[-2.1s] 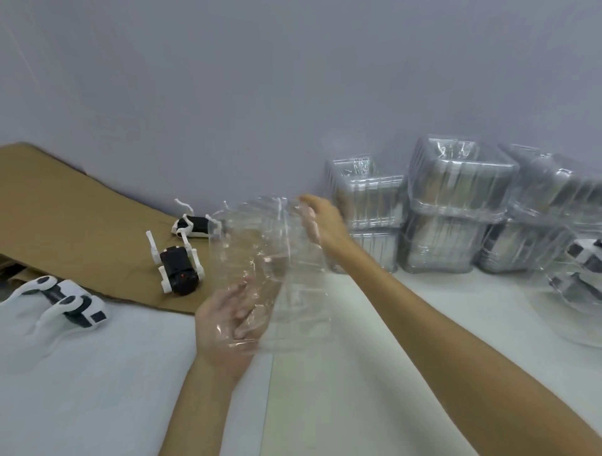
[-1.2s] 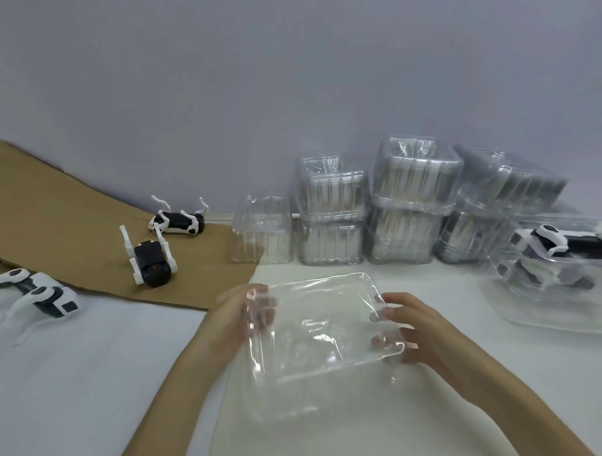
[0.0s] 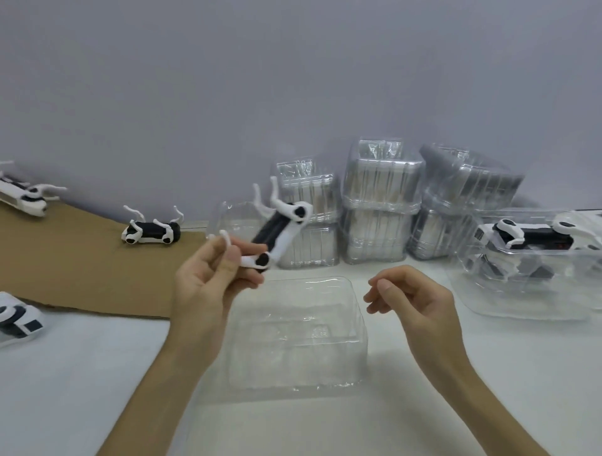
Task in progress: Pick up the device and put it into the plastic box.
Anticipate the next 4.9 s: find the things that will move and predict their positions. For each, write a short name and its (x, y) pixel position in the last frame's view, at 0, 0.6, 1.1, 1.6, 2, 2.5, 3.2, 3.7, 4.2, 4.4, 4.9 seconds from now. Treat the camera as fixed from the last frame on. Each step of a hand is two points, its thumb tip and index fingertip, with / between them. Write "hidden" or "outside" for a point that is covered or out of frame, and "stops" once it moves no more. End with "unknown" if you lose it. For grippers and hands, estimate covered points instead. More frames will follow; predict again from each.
clear plastic tray: (297, 334) (297, 334) (327, 350) (348, 371) (351, 368) (353, 356) (337, 309) (337, 313) (338, 316) (345, 324) (352, 313)
black and white robot dog: (275, 233) (395, 260) (415, 266) (348, 321) (349, 334) (351, 334) (335, 297) (332, 299) (337, 306) (341, 302) (355, 294)
left hand: (235, 245)/(250, 250) (218, 261)/(231, 246) (274, 308)/(283, 292) (293, 302)/(303, 298) (297, 306)/(303, 297) (295, 312)/(300, 329) (319, 326)/(275, 267) (298, 303)/(274, 274) (292, 293)/(276, 283) (284, 297)/(279, 280) (293, 304)/(294, 286)
right hand: (379, 285)/(372, 287) (400, 265)/(374, 257) (411, 270)/(394, 261) (353, 337)/(343, 299) (353, 346)/(343, 316) (397, 285)/(381, 328) (375, 311)/(373, 268) (368, 300)/(371, 278) (372, 296)/(387, 277) (382, 294)/(396, 271) (358, 324)/(340, 305)

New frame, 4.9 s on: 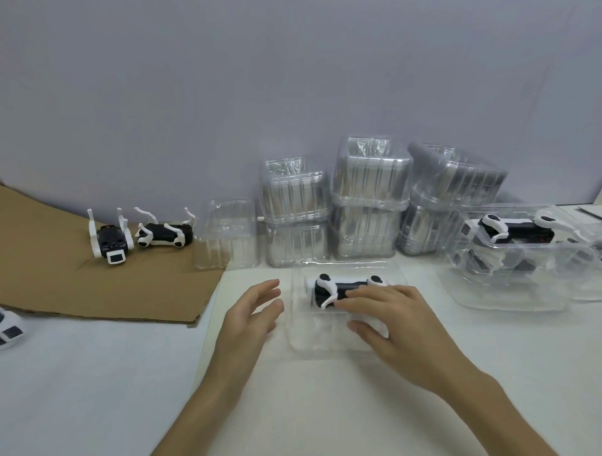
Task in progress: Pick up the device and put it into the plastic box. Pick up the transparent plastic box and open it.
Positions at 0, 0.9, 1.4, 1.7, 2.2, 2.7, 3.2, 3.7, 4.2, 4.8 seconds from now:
clear plastic tray: (343, 310) (391, 281) (402, 278) stops
black and white robot dog: (346, 291) (392, 262) (397, 261) stops
clear plastic tray: hidden hidden hidden hidden hidden hidden (273, 274) (283, 272) (362, 231) (329, 255)
stack of clear plastic trays: (228, 235) (228, 235) (228, 235) (221, 234) (211, 232) (273, 259) (265, 268) (269, 268) (227, 291) (231, 246)
left hand: (284, 302)/(285, 284) (274, 312)/(289, 303) (247, 310)/(253, 309) (238, 308)/(244, 308) (160, 267)/(190, 274) (239, 264)/(267, 259) (282, 296)/(273, 298) (258, 270)/(275, 286) (177, 281)/(187, 284) (194, 239)/(195, 249)
right hand: (349, 320)/(332, 302) (384, 283)/(373, 256) (282, 291)/(270, 279) (217, 238)/(215, 216) (222, 244)/(224, 240) (295, 321)/(285, 300) (290, 313)/(293, 308) (310, 293)/(300, 296) (383, 251)/(365, 257) (349, 284)/(341, 280)

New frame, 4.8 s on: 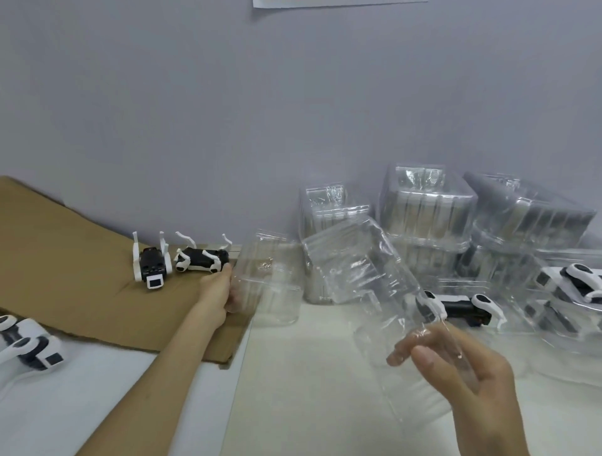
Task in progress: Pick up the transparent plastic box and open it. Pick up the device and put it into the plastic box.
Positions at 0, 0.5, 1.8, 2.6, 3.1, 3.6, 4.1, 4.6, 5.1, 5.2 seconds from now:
clear plastic tray: (386, 315) (382, 306) (359, 361) (333, 380) (329, 386) (329, 386) (329, 386) (329, 386) (346, 419) (361, 430)
black and white robot dog: (201, 260) (199, 259) (198, 264) (198, 264) (199, 261) (213, 256) (340, 274) (448, 332) (445, 316) (437, 311)
stack of clear plastic trays: (267, 279) (268, 267) stops
left hand: (230, 268)/(231, 280) (218, 255)/(234, 268) (277, 330)/(290, 353) (258, 328)/(261, 336) (211, 264)/(197, 257) (216, 253)/(226, 261) (313, 256)/(324, 273) (328, 336)/(346, 317) (286, 374)/(301, 336) (296, 380)/(311, 341)
right hand: (411, 353)/(401, 348) (404, 351)/(397, 345) (424, 331)/(422, 291) (383, 361)/(387, 315) (411, 339)/(408, 332) (412, 340)/(408, 342) (421, 323)/(409, 326) (446, 310)/(405, 301) (438, 316)/(425, 288) (429, 322)/(429, 276)

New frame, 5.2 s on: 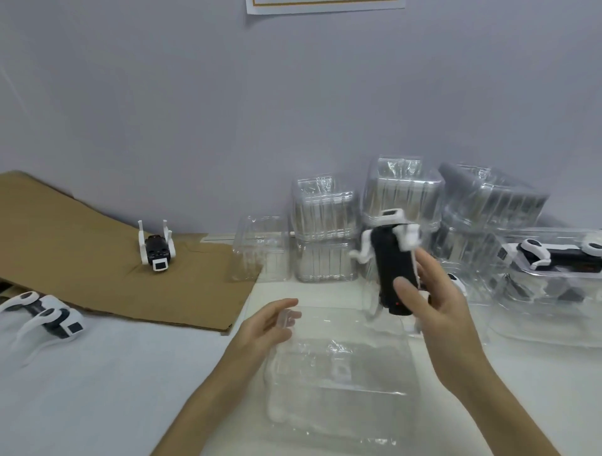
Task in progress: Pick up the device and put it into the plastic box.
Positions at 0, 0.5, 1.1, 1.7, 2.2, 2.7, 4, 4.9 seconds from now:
clear plastic tray: (340, 374) (343, 380) (346, 381) (328, 312) (332, 313) (331, 302) (315, 361) (308, 327)
black and white robot dog: (393, 265) (346, 340) (344, 351) (322, 303) (331, 298) (330, 298) (316, 342) (304, 311)
left hand: (286, 336)/(300, 306) (292, 329)/(304, 305) (305, 327)/(307, 336) (276, 301)/(273, 262) (304, 335)/(270, 261) (303, 331)/(258, 263) (287, 318)/(263, 276) (287, 354)/(271, 279)
right hand: (394, 282)/(397, 246) (351, 348)/(338, 317) (343, 352)/(328, 329) (366, 310)/(357, 288) (371, 313)/(376, 269) (371, 324)/(407, 256) (346, 326)/(357, 282) (307, 336)/(304, 330)

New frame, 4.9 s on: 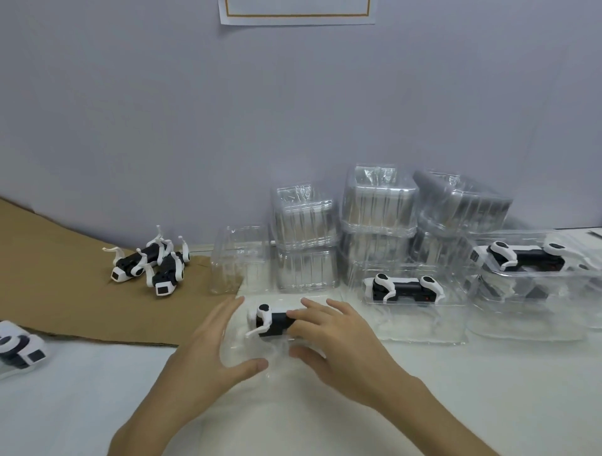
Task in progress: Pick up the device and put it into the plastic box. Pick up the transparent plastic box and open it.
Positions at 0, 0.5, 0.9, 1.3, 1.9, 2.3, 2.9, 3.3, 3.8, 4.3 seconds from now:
clear plastic tray: (292, 338) (393, 261) (409, 264) (408, 267) (408, 267) (418, 266) (422, 264) stops
black and white robot dog: (287, 322) (386, 250) (407, 252) (405, 257) (401, 252) (417, 253) stops
left hand: (270, 369)/(252, 291) (255, 332)/(250, 287) (261, 341)/(262, 301) (273, 348)/(275, 317) (294, 347)/(297, 325) (395, 320)/(362, 275) (388, 319)/(363, 274) (277, 349)/(272, 315) (211, 296)/(218, 288) (186, 269)/(183, 272)
right hand: (290, 348)/(288, 343) (404, 276)/(395, 261) (421, 279)/(410, 257) (400, 277)/(388, 240) (395, 278)/(384, 243) (412, 281)/(401, 242) (419, 280)/(408, 243) (329, 355)/(313, 318) (308, 352)/(300, 318) (307, 351)/(299, 318)

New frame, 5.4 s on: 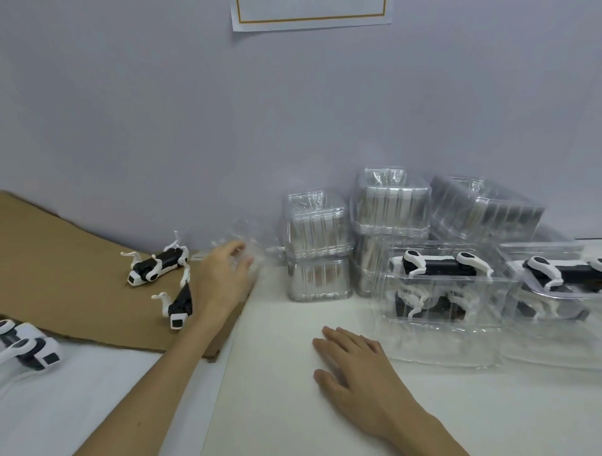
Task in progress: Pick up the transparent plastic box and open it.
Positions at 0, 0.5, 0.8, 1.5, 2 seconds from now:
stack of clear plastic trays: (243, 256) (264, 285) (284, 311) (260, 307) (236, 272)
clear plastic tray: hidden (269, 289) (290, 312) (316, 298) (359, 283)
left hand: (246, 252)/(241, 242) (256, 299)/(254, 283) (269, 329)/(277, 307) (247, 313)/(259, 299) (259, 287)/(261, 266)
right hand: (317, 367)/(310, 335) (323, 338)/(312, 320) (318, 341)/(315, 334) (341, 313)/(341, 327) (431, 295)/(412, 299)

